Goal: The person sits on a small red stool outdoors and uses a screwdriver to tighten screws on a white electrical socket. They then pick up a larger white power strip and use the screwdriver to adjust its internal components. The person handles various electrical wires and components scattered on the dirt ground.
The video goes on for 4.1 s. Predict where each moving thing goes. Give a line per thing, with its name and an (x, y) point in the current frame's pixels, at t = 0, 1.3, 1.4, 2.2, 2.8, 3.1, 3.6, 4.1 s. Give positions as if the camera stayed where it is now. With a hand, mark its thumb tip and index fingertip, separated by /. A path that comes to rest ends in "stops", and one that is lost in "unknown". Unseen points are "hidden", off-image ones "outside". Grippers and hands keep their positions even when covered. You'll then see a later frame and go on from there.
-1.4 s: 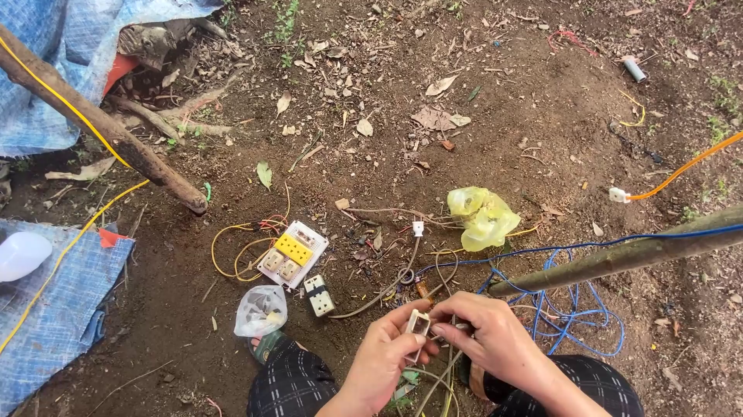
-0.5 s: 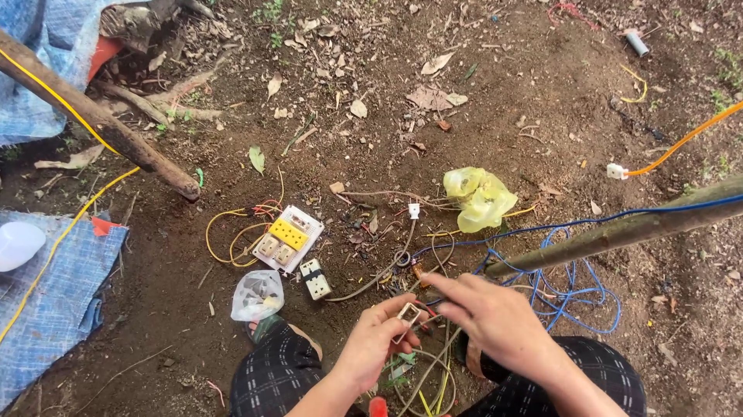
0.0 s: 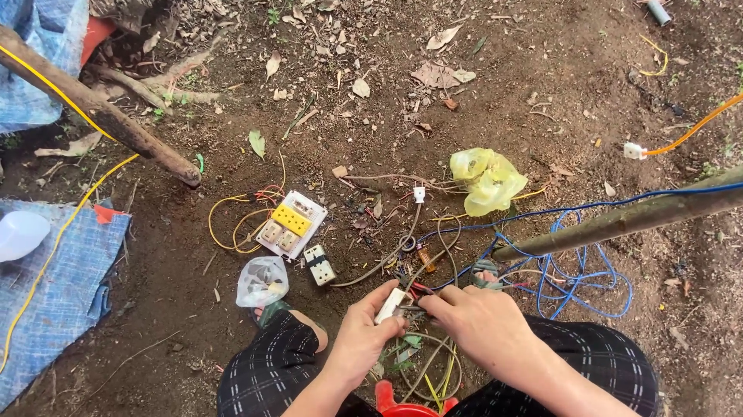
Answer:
black-handled screwdriver: (420, 309) (418, 291) (424, 289) hidden hidden hidden hidden hidden
left hand: (405, 325)/(400, 280) (383, 314)/(395, 283) (382, 313)/(396, 285) (403, 317)/(389, 277) (401, 316)/(388, 280) (403, 317)/(392, 283) (400, 321)/(389, 288) (400, 314)/(386, 283)
right hand: (435, 318)/(430, 304) (430, 306)/(425, 284) (435, 306)/(431, 285) (430, 313)/(430, 312) (429, 308)/(432, 310) (438, 311)/(434, 309) (434, 319)/(423, 310) (435, 314)/(429, 313)

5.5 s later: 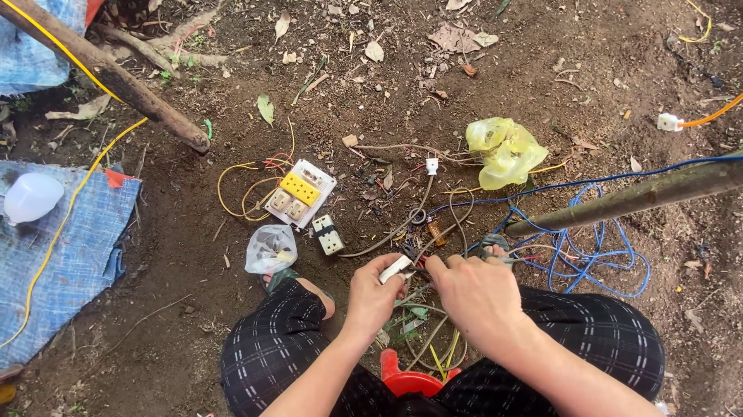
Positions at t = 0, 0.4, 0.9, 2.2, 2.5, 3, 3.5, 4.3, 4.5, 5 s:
black-handled screwdriver: hidden (423, 265) (470, 257) (445, 265) (442, 268) (440, 272) (439, 273) (413, 278) (413, 276) (438, 287)
grey-brown electrical cable: (433, 332) (431, 337) (439, 325) (436, 324) (435, 325) (435, 323) (433, 324) (426, 340) (428, 341) (404, 315)
left hand: (401, 280)/(405, 258) (401, 272)/(408, 260) (409, 280)/(408, 246) (412, 282)/(400, 254) (415, 284)/(402, 258) (417, 284)/(408, 256) (418, 285)/(411, 259) (408, 284)/(400, 264) (405, 284)/(396, 262) (390, 287)/(393, 263)
right hand: (439, 275)/(443, 275) (444, 277)/(442, 274) (465, 266)/(464, 253) (449, 278)/(452, 263) (451, 281)/(451, 264) (445, 285)/(450, 268) (444, 286)/(449, 269) (439, 294)/(432, 281) (439, 288)/(439, 293) (444, 301)/(445, 278)

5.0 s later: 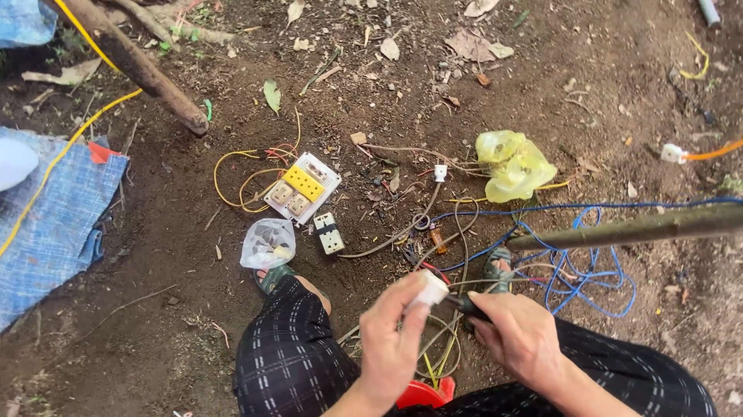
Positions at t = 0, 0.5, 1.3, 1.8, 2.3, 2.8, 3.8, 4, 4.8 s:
small white electrical socket: (427, 292) (428, 300) (432, 298) (432, 298) (424, 288) (410, 289) (406, 289) (395, 290) (414, 302)
black-handled screwdriver: (467, 306) (476, 304) (471, 301) (472, 300) (461, 302) (448, 305) (433, 301) (429, 307) (458, 318)
grey-brown electrical cable: (439, 335) (362, 302) (351, 323) (352, 323) (437, 339) (451, 359) (444, 358) (441, 359) (440, 343)
left hand: (425, 305)/(427, 279) (436, 307)/(416, 289) (442, 311)/(429, 299) (443, 312)/(425, 289) (425, 286)/(418, 275) (400, 279)/(408, 275) (402, 284)/(402, 276) (395, 291)/(392, 279) (420, 316)/(405, 284)
right hand: (473, 320)/(475, 297) (480, 316)/(480, 294) (477, 315)/(476, 293) (477, 313)/(475, 290) (471, 316)/(471, 288) (482, 326)/(463, 296) (460, 319)/(446, 293) (438, 322)/(438, 298) (448, 326)/(447, 301)

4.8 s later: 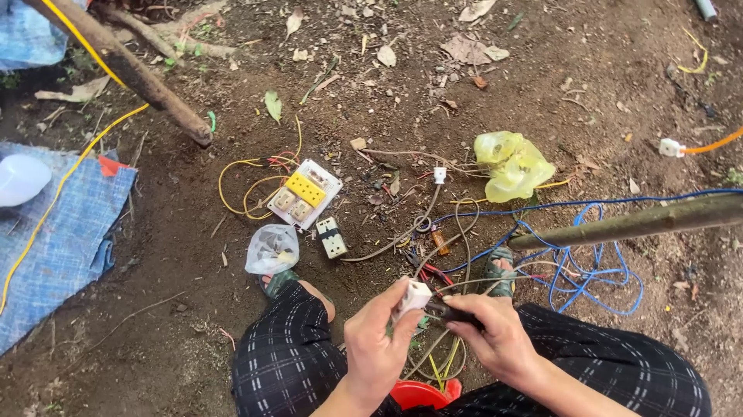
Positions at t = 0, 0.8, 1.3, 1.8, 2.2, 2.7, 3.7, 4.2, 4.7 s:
small white electrical socket: (412, 300) (407, 287) (410, 291) (423, 296) (420, 297) (421, 300) (421, 305) (414, 301) (397, 298)
black-handled screwdriver: (457, 315) (450, 300) (463, 289) (466, 287) (470, 287) (479, 285) stops
grey-brown electrical cable: (439, 339) (448, 347) (456, 343) (464, 341) (462, 342) (464, 341) (469, 344) stops
left hand: (419, 313)/(403, 282) (411, 290)/(405, 274) (400, 286)/(408, 282) (422, 290)/(431, 276) (431, 305)/(431, 282) (433, 303)/(433, 287) (418, 291)/(427, 299) (398, 283)/(419, 297) (384, 272)/(416, 306)
right hand: (448, 323)/(446, 299) (451, 312)/(446, 281) (471, 304)/(467, 274) (456, 301)/(446, 273) (459, 301)/(451, 277) (471, 300)/(460, 273) (475, 302)/(463, 278) stops

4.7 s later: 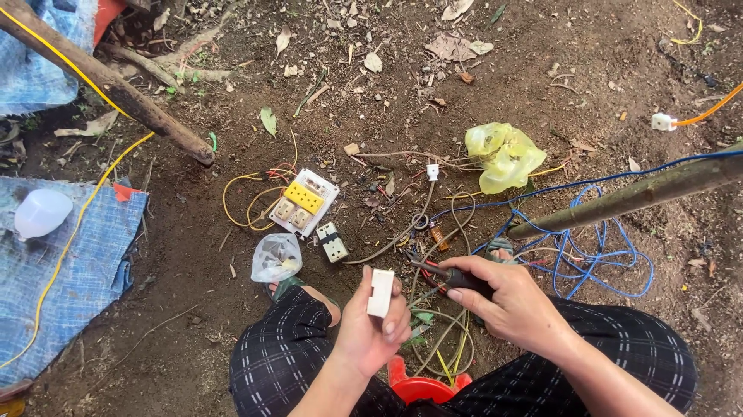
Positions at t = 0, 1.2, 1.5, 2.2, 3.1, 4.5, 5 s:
small white electrical socket: (380, 292) (401, 246) (401, 245) (409, 248) (417, 259) (418, 242) (404, 231)
black-handled screwdriver: (459, 278) (461, 265) (476, 254) (470, 270) (448, 272) (432, 262) (427, 241)
left hand: (366, 268)/(397, 297) (397, 237)/(407, 231) (396, 235)/(408, 226) (405, 236)/(415, 232) (415, 249)/(419, 250) (417, 242)/(421, 234) (402, 236)/(407, 226)
right hand: (451, 292)/(440, 269) (460, 282)/(456, 243) (469, 269)/(470, 240) (458, 282)/(480, 268) (428, 282)/(443, 261) (417, 264)/(427, 253) (410, 254)/(411, 237)

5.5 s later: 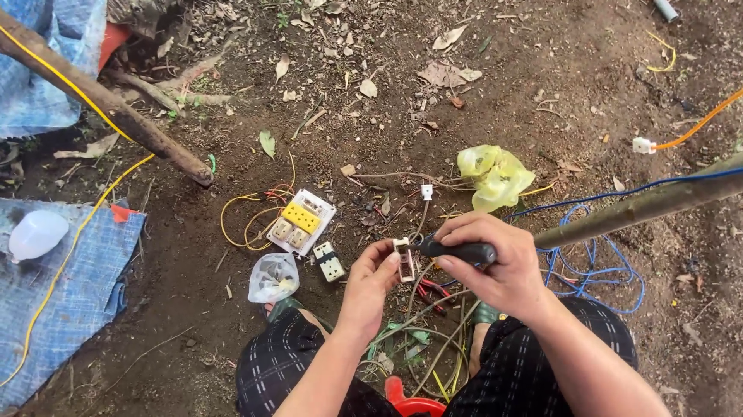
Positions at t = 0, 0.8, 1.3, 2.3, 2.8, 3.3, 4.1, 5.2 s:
small white electrical socket: (404, 259) (409, 261) (412, 262) (416, 265) (420, 261) (412, 262) (398, 263) (405, 258)
black-handled screwdriver: (455, 250) (451, 270) (448, 278) (463, 268) (456, 271) (469, 269) (478, 265) (462, 270)
left hand: (395, 256)/(399, 244) (402, 254)/(404, 244) (409, 255)/(411, 245) (410, 258)/(413, 247) (421, 264)/(415, 245) (417, 262)/(412, 244) (401, 259)/(410, 241) (413, 263)/(418, 247)
right hand: (435, 255)/(443, 244) (430, 272)/(436, 260) (428, 277)/(430, 265) (442, 269)/(448, 259) (435, 270)/(438, 260) (447, 269)/(454, 258) (459, 262)/(465, 256) (442, 271)/(450, 262)

